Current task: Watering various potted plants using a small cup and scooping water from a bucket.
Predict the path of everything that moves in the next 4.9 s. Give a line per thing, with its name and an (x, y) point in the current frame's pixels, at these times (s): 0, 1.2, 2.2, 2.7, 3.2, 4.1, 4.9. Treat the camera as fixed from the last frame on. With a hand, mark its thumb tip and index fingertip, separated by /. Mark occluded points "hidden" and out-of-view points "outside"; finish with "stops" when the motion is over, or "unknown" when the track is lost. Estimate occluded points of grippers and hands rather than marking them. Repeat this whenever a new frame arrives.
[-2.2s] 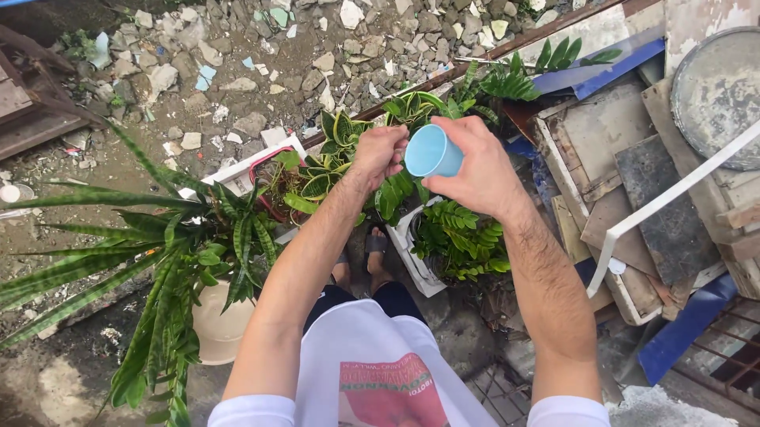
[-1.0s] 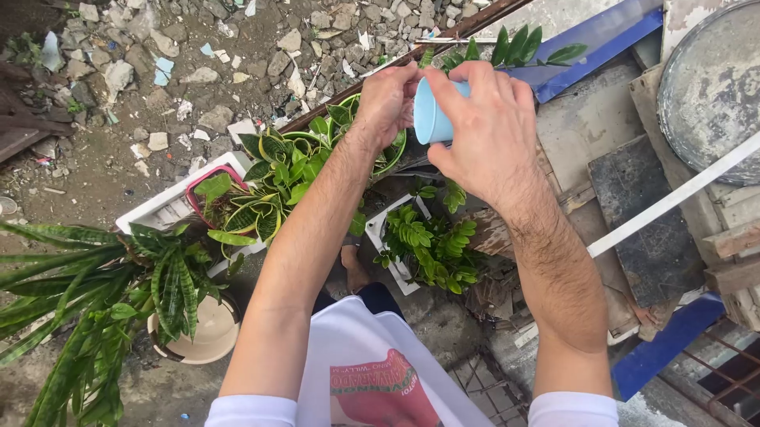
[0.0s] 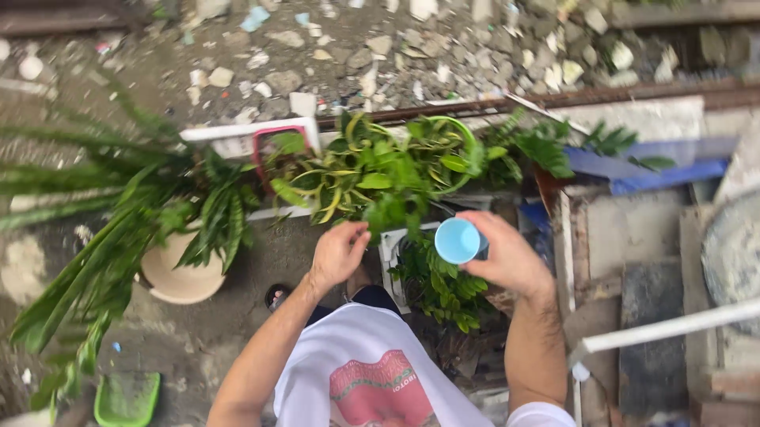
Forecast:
small light blue cup: (460, 241) (237, 261) (175, 274) (142, 339) outside outside outside
left hand: (366, 234)/(364, 223) (221, 330)/(223, 326) (212, 312)/(215, 309) (186, 312)/(201, 305) (7, 165)/(32, 172) (19, 60)/outside outside
right hand: (464, 264)/(459, 216) (231, 265)/(240, 243) (176, 288)/(171, 261) (150, 361)/(131, 315) outside outside outside

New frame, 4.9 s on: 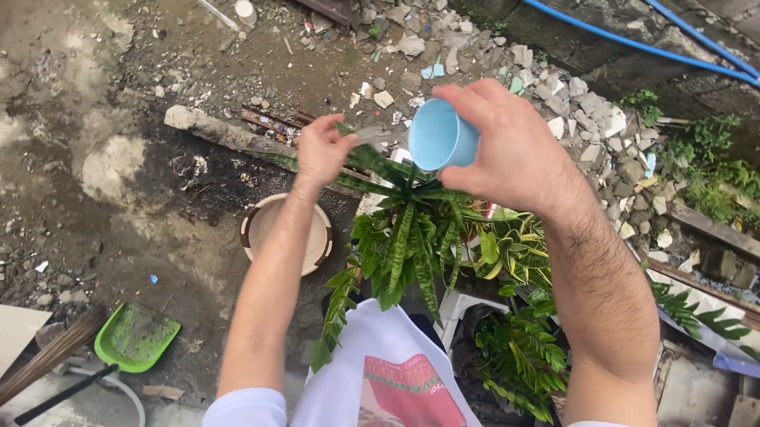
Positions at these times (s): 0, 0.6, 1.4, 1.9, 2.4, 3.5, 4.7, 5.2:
small light blue cup: (442, 135) (407, 159) (341, 167) (327, 170) (443, 160) (396, 289) (335, 225) (413, 331)
left hand: (356, 139)/(342, 117) (347, 180)/(339, 170) (297, 177)/(263, 183) (329, 162)/(325, 152) (358, 173)/(354, 178) (266, 337)/(258, 335) (306, 271)/(304, 270) (396, 315)/(400, 314)
right hand: (448, 172)/(436, 90) (417, 190)/(400, 122) (355, 195)/(334, 131) (342, 199)/(317, 135) (413, 195)/(397, 160) (388, 295)/(401, 272) (327, 233)/(343, 218) (396, 346)/(428, 321)

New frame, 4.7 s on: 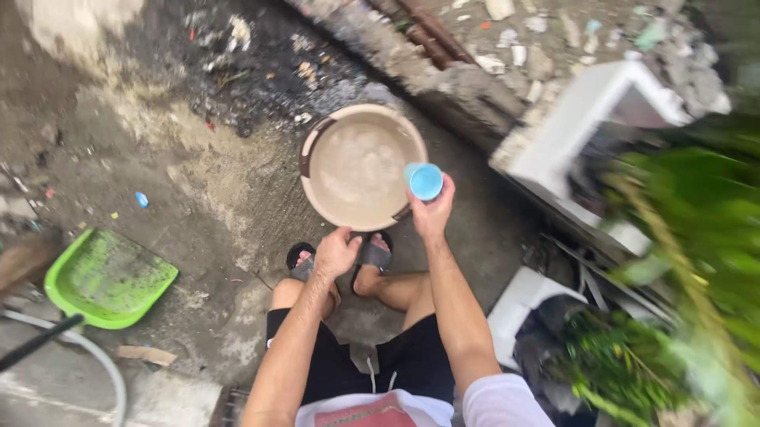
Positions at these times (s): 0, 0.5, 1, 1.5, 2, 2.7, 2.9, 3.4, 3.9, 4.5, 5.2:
small light blue cup: (424, 180) outside outside outside outside outside outside (626, 330) (426, 226) (394, 166) (615, 329)
left hand: (359, 239)/(350, 235) (586, 375)/(574, 365) outside outside outside outside outside (470, 319)/(452, 298) (366, 258)/(358, 250) (381, 225)/(368, 203) (414, 291)/(396, 270)
right hand: (408, 190)/(438, 172) outside outside outside outside outside outside (624, 357)/(632, 301) (418, 229)/(436, 207) (396, 155)/(404, 154) (588, 345)/(633, 314)

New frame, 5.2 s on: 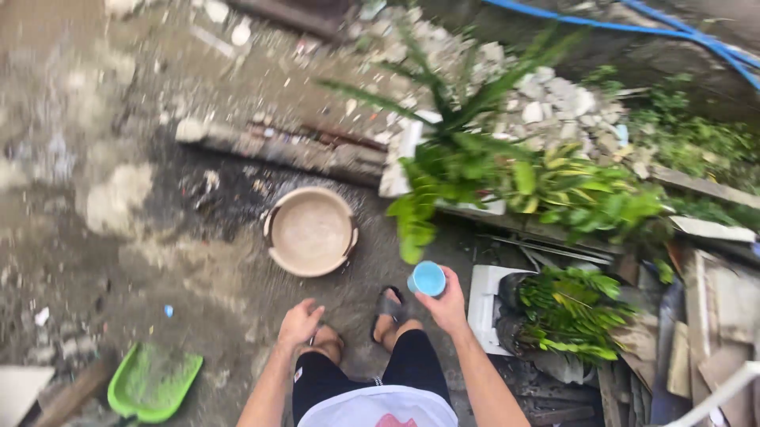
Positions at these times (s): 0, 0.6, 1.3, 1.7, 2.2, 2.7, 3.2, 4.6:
small light blue cup: (427, 279) (615, 273) (615, 105) (603, 85) (600, 78) (609, 98) (549, 241) (333, 231)
left hand: (323, 307)/(314, 302) (511, 232)/(514, 241) (523, 105)/(531, 112) (512, 91)/(518, 101) (511, 90)/(513, 101) (533, 152)/(527, 137) (371, 301)/(358, 296) (323, 284)/(311, 274)
right hand: (416, 293)/(435, 267) (604, 298)/(625, 249) (611, 132)/(618, 79) (607, 109)/(603, 61) (605, 106)/(599, 47) (606, 123)/(601, 69) (550, 260)/(551, 223) (329, 231)/(337, 224)

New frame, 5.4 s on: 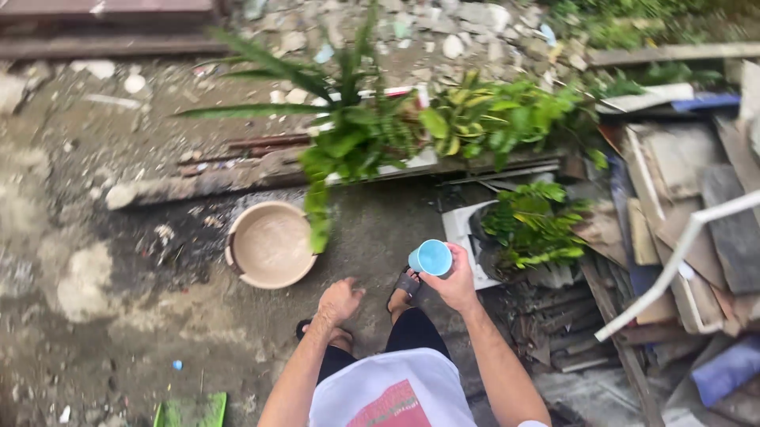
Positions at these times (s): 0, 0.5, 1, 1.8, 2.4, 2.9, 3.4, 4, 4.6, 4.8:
small light blue cup: (431, 257) (587, 261) (696, 173) (744, 100) (713, 114) (698, 122) (680, 176) (507, 267) (329, 298) (258, 318)
left hand: (364, 292)/(353, 284) (534, 231)/(537, 241) (653, 161)/(651, 172) (706, 106)/(697, 120) (669, 128)/(654, 137) (639, 117)/(626, 120) (596, 120)/(585, 121) (340, 284)/(332, 289) (248, 387)/(254, 386) (231, 360)/(232, 361)
right hand: (422, 274)/(441, 244) (571, 275)/(602, 248) (682, 176)/(711, 165) (733, 100)/(758, 93) (702, 119)/(728, 108) (685, 134)/(711, 111) (677, 190)/(699, 161) (501, 279)/(514, 251) (325, 310)/(325, 279) (256, 330)/(254, 302)

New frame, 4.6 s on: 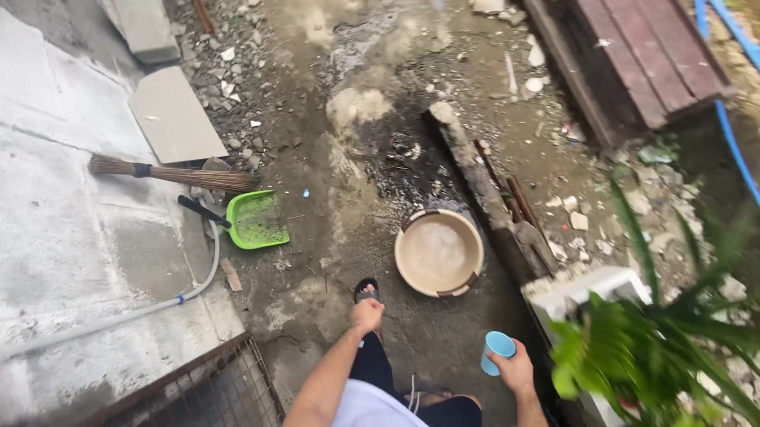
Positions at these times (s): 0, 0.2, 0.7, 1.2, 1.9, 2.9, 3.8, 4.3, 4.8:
small light blue cup: (496, 351) (442, 282) (426, 253) (442, 226) (465, 410) outside outside outside outside
beige basin with brown handles: (438, 253) (438, 253) (435, 241) (413, 240) (413, 316) outside outside outside outside
left hand: (387, 301)/(385, 304) (387, 267)/(383, 266) (401, 255)/(398, 252) (384, 260)/(385, 259) (364, 317)/(364, 313) (485, 413)/(486, 400) outside outside/(479, 426) outside/(474, 419)
right hand: (487, 353)/(509, 338) (433, 287)/(452, 272) (433, 246)/(432, 249) (431, 228)/(450, 221) (448, 405)/(481, 414) outside outside outside outside

